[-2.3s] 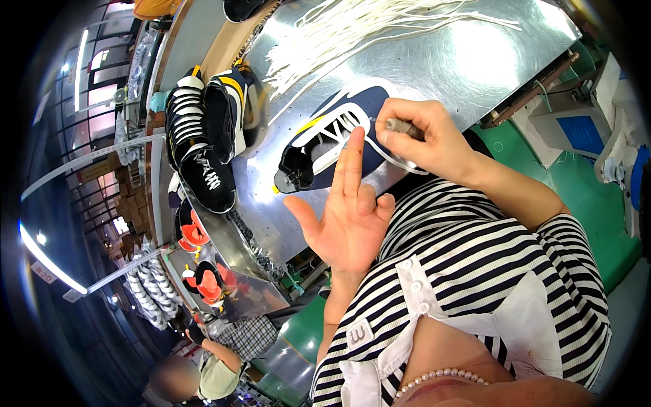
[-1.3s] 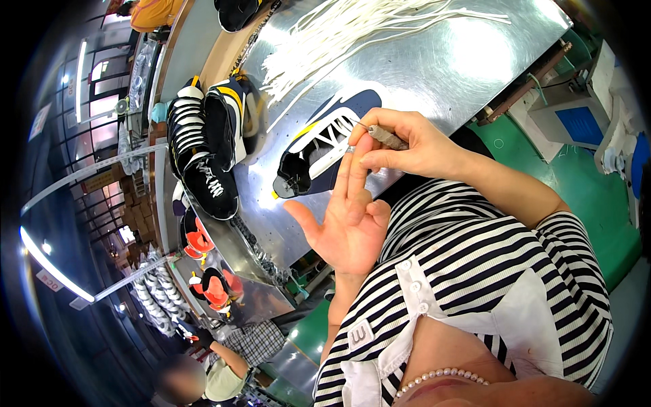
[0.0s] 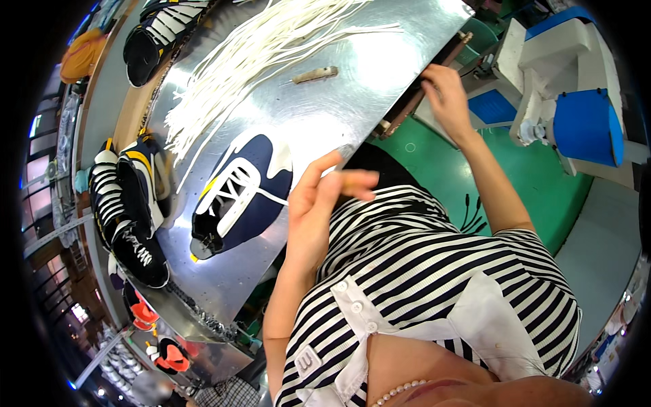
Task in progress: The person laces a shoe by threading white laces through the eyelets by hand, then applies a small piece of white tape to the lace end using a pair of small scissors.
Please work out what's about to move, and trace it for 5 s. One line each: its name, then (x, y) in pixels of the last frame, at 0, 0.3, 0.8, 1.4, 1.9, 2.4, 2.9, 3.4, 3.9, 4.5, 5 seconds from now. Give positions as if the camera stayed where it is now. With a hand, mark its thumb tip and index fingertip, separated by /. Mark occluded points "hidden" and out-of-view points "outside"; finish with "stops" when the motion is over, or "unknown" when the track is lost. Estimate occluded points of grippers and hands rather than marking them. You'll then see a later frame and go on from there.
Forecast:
wooden drawer: (425, 90) (433, 92) (441, 110) stops
roll of white tape: hidden hidden (449, 116) (449, 115) (333, 162) (343, 177) (352, 233) (306, 146) (308, 194) (315, 199) (300, 176)
left hand: (340, 179)/(345, 153) (412, 172)/(409, 134) (434, 186)/(445, 157) (418, 160)/(408, 127) (353, 177)/(296, 143) (351, 195)/(288, 152) (366, 259)/(308, 196) (310, 224)/(250, 190) (323, 235)/(264, 201) (253, 211)/(270, 176) (213, 212)/(253, 164)
right hand: (426, 81)/(423, 73) (433, 91)/(430, 85) (459, 111)/(459, 106) (455, 108)/(451, 102) (358, 145)/(344, 129) (347, 164)/(345, 158) (351, 186)/(349, 198) (318, 158)/(315, 160) (327, 210)/(326, 209) (298, 190)/(297, 188) (297, 195)/(300, 170)

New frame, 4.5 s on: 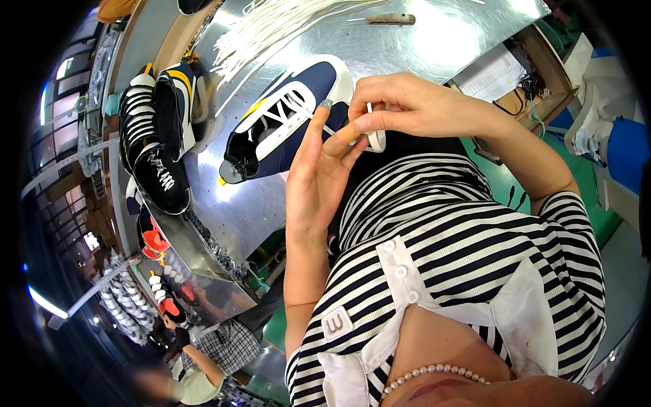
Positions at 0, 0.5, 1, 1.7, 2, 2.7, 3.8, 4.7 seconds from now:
roll of white tape: (374, 137) (364, 110) (369, 126) (383, 104) (377, 125) (384, 145) (381, 160) (364, 139)
left hand: (305, 134)/(329, 105) (260, 126)/(315, 86) (255, 127)/(290, 79) (314, 145)/(300, 99) (326, 153)/(319, 99) (316, 175)/(324, 115) (313, 154)/(328, 115) (316, 123)/(334, 111)
right hand: (362, 121)/(358, 121) (358, 127)/(368, 101) (369, 146)/(379, 138) (379, 126)/(397, 117) (378, 146)/(391, 128) (382, 173)/(358, 119) (382, 181)/(346, 145) (368, 164)/(350, 100)

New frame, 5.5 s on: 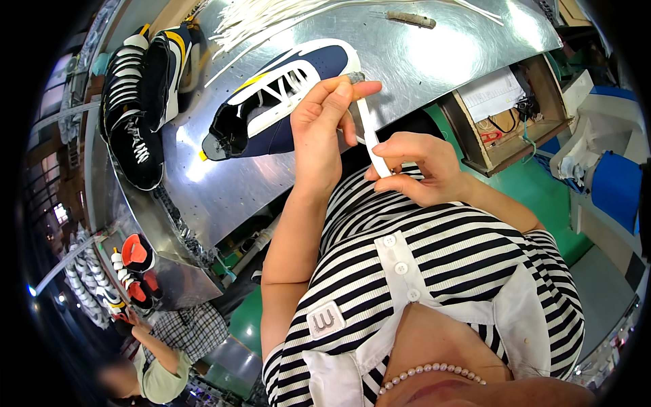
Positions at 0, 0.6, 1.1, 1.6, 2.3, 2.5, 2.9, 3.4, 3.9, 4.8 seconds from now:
roll of white tape: (380, 165) (400, 87) (376, 82) (404, 106) (412, 116) (407, 116) (393, 117) (399, 108) (396, 114) (370, 97)
small red-handled scissors: (490, 136) (490, 136) (490, 136) (490, 136) (499, 134) (501, 134) (505, 133) (460, 92) (413, 90) (393, 82)
left hand: (344, 81)/(360, 83) (381, 133)/(348, 86) (380, 146)/(357, 86) (374, 129)/(355, 68) (369, 109)/(381, 79) (367, 108)/(375, 82) (362, 128)/(360, 85) (341, 104)/(363, 75) (343, 115)/(365, 84) (383, 158)/(361, 85)
right hand: (377, 189)/(369, 148) (421, 90)/(401, 34) (401, 81)/(370, 72) (486, 99)/(475, 93) (489, 147)/(491, 139) (491, 149)/(492, 142) (519, 140)/(513, 130) (469, 121)/(454, 94) (400, 111)/(395, 102) (380, 97)/(368, 81)

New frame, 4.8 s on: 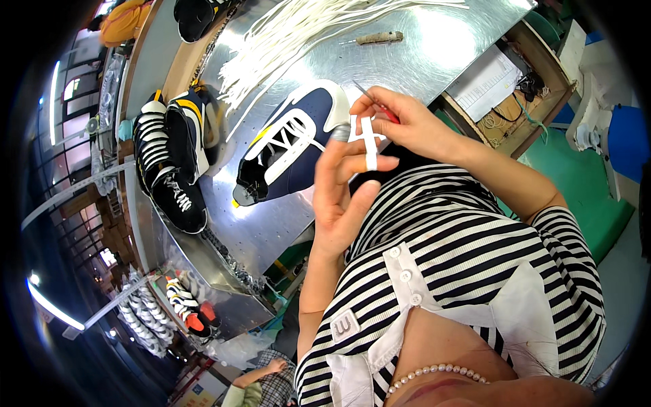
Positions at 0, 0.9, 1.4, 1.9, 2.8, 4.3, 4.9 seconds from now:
wooden drawer: (506, 92) (506, 92) (506, 92) (506, 92) (506, 92) (506, 92) (483, 66)
roll of white tape: (359, 128) (358, 166) (366, 165) (392, 173) hidden (505, 112) (505, 112)
small red-handled scissors: (379, 106) (402, 179) (398, 173) (393, 185) (463, 161) (495, 120) hidden
left hand: (373, 185)/(338, 128) (366, 202)/(329, 154) (371, 201)/(343, 154) (382, 202)/(381, 168) (393, 246)/(392, 226) (420, 163)/(420, 119) (385, 161)/(324, 116)
right hand: (367, 126)/(355, 114) (391, 166)/(400, 207) (388, 161)/(397, 203) (397, 182)/(406, 213) (470, 171)/(466, 210) (520, 99)/(514, 93) (399, 125)/(380, 105)

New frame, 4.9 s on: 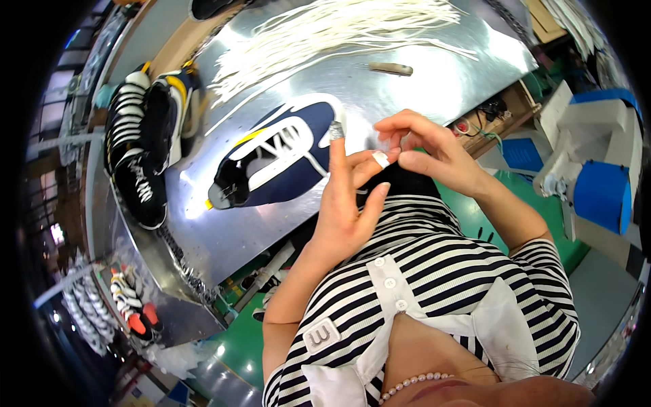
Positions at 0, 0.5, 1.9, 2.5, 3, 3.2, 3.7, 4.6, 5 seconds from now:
navy and white sneaker: (275, 155) (275, 155) (275, 155) (277, 151) (268, 141) (275, 152) (271, 157) (273, 154) (279, 157)
white shoelace: (307, 155) (307, 155) (307, 155) (307, 155) (292, 163) (289, 164) (281, 144) (298, 130) (300, 147)
lacing awl with wrapped handle: (390, 68) (390, 68) (385, 72) (334, 126) (321, 125) (316, 124) (302, 122) (320, 156) (317, 166)
wooden drawer: (493, 120) (460, 111) hidden hidden hidden hidden hidden hidden hidden
left hand: (380, 187)/(335, 130) (354, 190)/(324, 148) (264, 190)/(229, 165) (295, 167)/(281, 153) (280, 161)/(270, 157) (289, 163)/(278, 155) (296, 168)/(284, 158) (300, 166)/(283, 164) (302, 180)/(294, 175)
right hand: (403, 156)/(386, 132) (350, 168)/(343, 162) (391, 76)/(387, 65) (318, 140)/(321, 138) (330, 207)/(339, 210) (323, 197)/(323, 193) (287, 135)/(287, 128) (318, 160)/(321, 155) (319, 170)/(322, 157)

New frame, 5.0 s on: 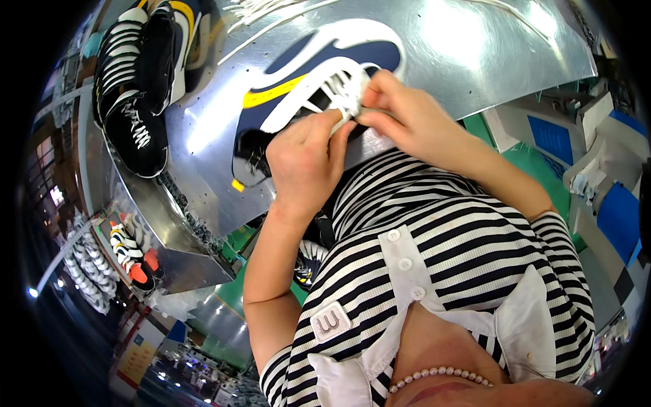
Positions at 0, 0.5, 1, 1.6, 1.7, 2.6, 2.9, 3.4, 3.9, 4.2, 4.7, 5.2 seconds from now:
navy and white sneaker: (317, 94) (314, 105) (329, 98) (297, 120) (299, 120) (308, 118) (309, 115) (304, 117) (301, 109) (309, 102) stops
white shoelace: (356, 86) (357, 136) (345, 127) (329, 117) (323, 117) (325, 113) (327, 125) (304, 75) (305, 102) (310, 133) (327, 112) (319, 95)
lacing awl with wrapped handle: (368, 111) (342, 101) (339, 86) (335, 66) (320, 66) (345, 89) (342, 76) (337, 57) (324, 96) (362, 180) (375, 117) (353, 105)
left hand: (348, 125)/(339, 119) (344, 131)/(336, 128) (352, 136)/(339, 119) (306, 111)/(271, 91) (294, 104)/(275, 89) (312, 108)/(284, 96) (314, 113)/(291, 91) (305, 119)/(281, 96) (299, 107)/(285, 85) (274, 93)/(281, 77) (317, 139)/(298, 124) (317, 132)/(302, 118)
right hand: (372, 116)/(375, 101) (359, 108)/(351, 96) unknown

